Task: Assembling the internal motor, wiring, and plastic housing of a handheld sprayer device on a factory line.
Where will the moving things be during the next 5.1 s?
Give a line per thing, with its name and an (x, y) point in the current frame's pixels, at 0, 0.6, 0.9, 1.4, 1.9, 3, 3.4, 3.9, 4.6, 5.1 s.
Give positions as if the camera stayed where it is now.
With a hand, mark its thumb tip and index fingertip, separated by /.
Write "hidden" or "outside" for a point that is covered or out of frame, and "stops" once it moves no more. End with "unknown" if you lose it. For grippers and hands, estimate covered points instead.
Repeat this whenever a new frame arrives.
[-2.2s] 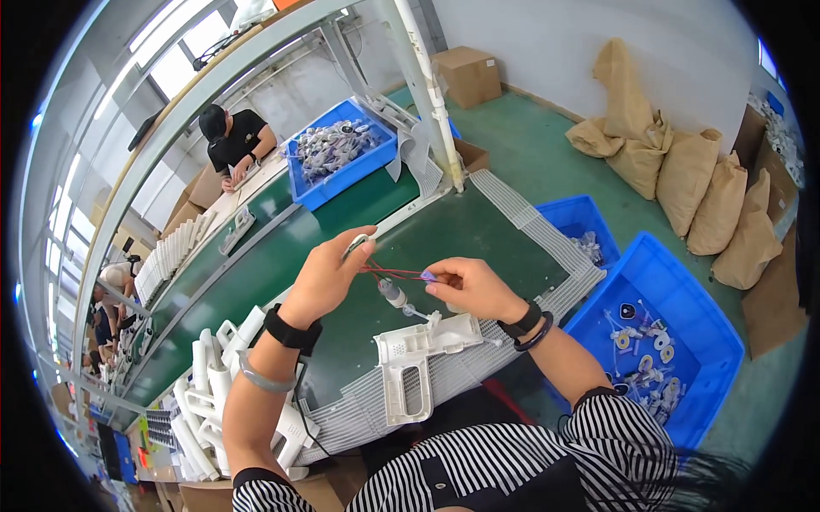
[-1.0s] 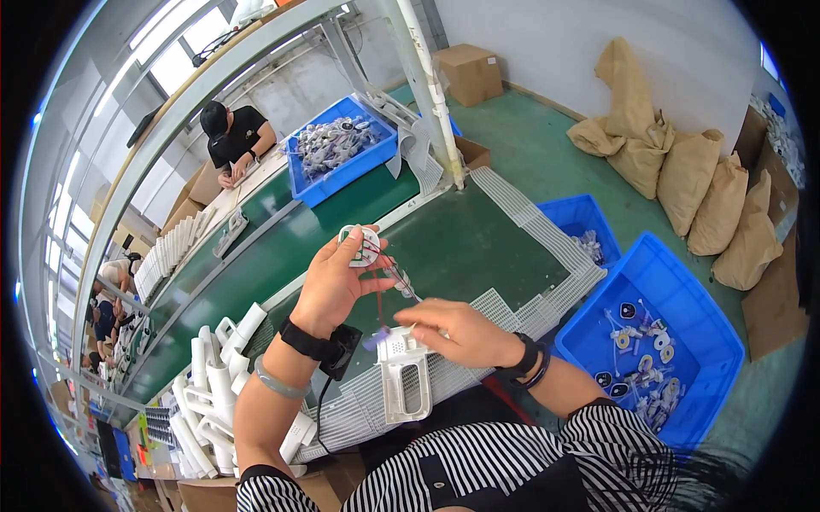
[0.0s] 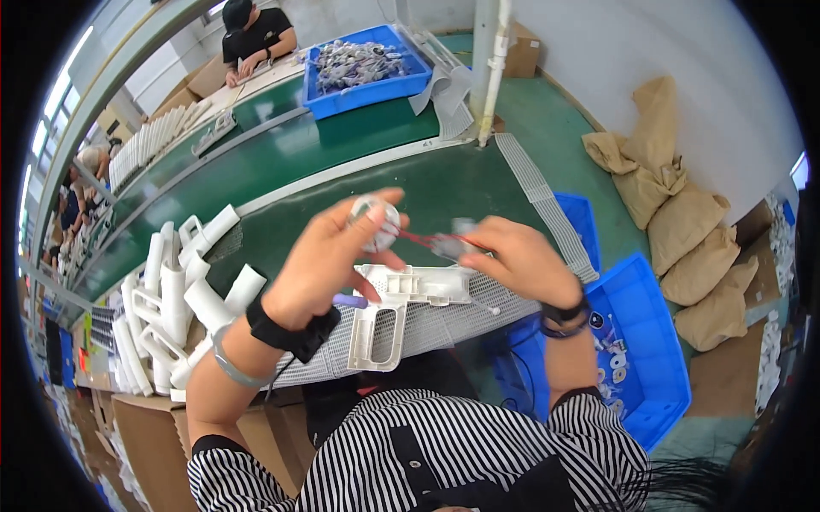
white plastic sprayer housing half: (395, 293) (395, 293) (395, 293) (381, 302) (380, 303) (380, 302) (392, 295) (379, 308) stops
wired motor and pump assembly with battery and tube: (445, 246) (394, 277) (388, 285) (391, 285) (388, 286) (387, 284) (404, 282) (366, 294) stops
left hand: (384, 207)/(399, 201) (333, 274)/(343, 266) (342, 285)/(342, 273) (344, 294)/(331, 287) (348, 295)/(333, 275) (356, 293)/(339, 268) (386, 342)/(383, 329) (366, 327)/(359, 304) (357, 324)/(358, 303) (361, 337)/(352, 316)
right hand: (466, 264)/(466, 247) (405, 291)/(414, 276) (407, 295)/(407, 276) (410, 294)/(408, 281) (407, 296)/(405, 282) (405, 294)/(406, 281) (410, 292)/(407, 280) (384, 283)/(387, 279) (369, 297)/(369, 289) (372, 303)/(369, 301)

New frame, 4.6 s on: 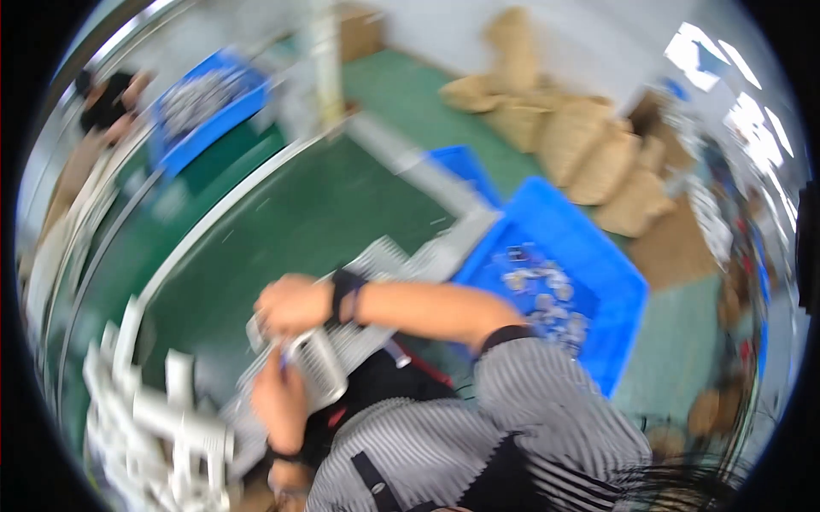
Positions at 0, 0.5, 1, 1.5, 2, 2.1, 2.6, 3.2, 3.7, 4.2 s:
white plastic sprayer housing half: (304, 343) (302, 339) (302, 339) (303, 341) (304, 342) (303, 342) (299, 338) (309, 355) (311, 362) (294, 329)
wired motor and pump assembly with battery and tube: (277, 339) (275, 339) (276, 340) (275, 341) (276, 341) (275, 340) (276, 325) (333, 302) (346, 295) (349, 290)
white nozzle cap with yellow ring: hidden hidden hidden hidden hidden hidden hidden (371, 292) (349, 342) (354, 370)
left hand: (287, 369)/(277, 349) (297, 379)/(278, 364) (306, 380)/(292, 363) (302, 374)/(287, 363) (307, 384)/(294, 361) (304, 385)/(292, 362) (305, 380)/(289, 358) (319, 303)/(328, 283) (336, 308)/(346, 294) (354, 299)/(353, 290)
right hand: (284, 337)/(280, 330) (289, 342)/(286, 341) (294, 343)/(291, 341) (293, 342)/(293, 344) (291, 341)/(290, 342) (289, 342)/(289, 343) (288, 323)/(280, 315) (384, 310)/(390, 270) (370, 348)/(357, 337) (369, 377)/(355, 374)

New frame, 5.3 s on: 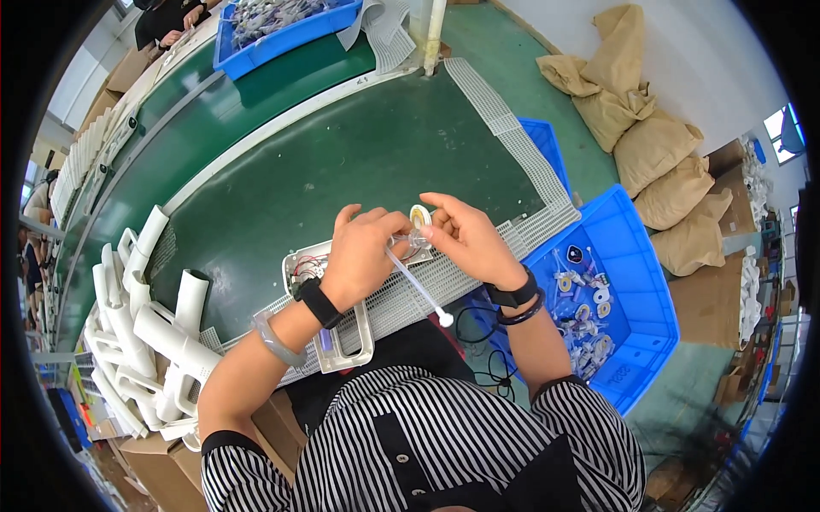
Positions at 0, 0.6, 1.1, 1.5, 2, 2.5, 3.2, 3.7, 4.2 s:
white plastic sprayer housing half: (336, 307) (347, 310) (347, 318) (329, 270) (332, 266) (330, 268) (321, 272) (352, 270) (351, 275)
wired motor and pump assembly with battery and tube: (396, 247) (391, 241) (396, 250) (398, 248) (402, 247) (398, 249) (376, 257) (344, 259) (339, 263)
white nozzle cap with yellow ring: (420, 218) (417, 233) (422, 236) (427, 230) (425, 233) (422, 234) (425, 239) (427, 234) (426, 231)
left hand: (404, 246)/(404, 232) (400, 232)/(400, 218) (398, 241)/(403, 229) (402, 239)/(406, 223) (401, 241)/(403, 228) (401, 242)/(404, 229) (403, 266)/(398, 217) (356, 301)/(342, 264) (349, 307)/(335, 276)
right hand: (425, 235)/(423, 203) (421, 248)/(417, 217) (428, 266)/(426, 218) (432, 255)/(422, 206) (429, 249)/(421, 207) (425, 250)/(420, 214) (430, 262)/(424, 217) (418, 266)/(423, 257) (417, 257)/(417, 251)

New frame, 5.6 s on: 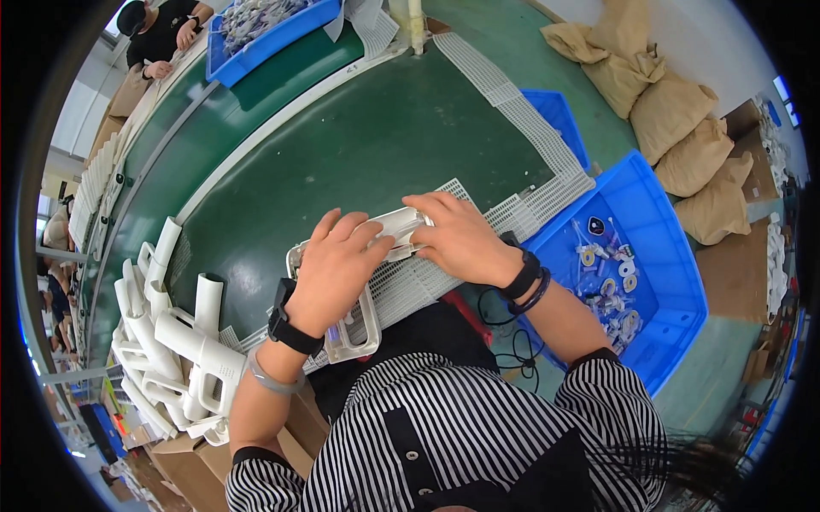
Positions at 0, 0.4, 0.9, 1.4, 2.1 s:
white plastic sprayer housing half: (363, 292) (371, 264) (367, 237) (352, 247) (368, 257)
wired motor and pump assembly with battery and tube: (387, 239) (381, 242) (378, 243) (355, 252) (362, 237)
left hand: (370, 256)/(389, 238) (388, 261)/(392, 246) (397, 259)/(395, 246) (379, 284)/(375, 252) (302, 364)/(293, 351)
right hand: (423, 255)/(421, 242) (423, 255)/(418, 242) (423, 252)/(417, 240) (434, 253)/(419, 230) (372, 221)/(381, 217)

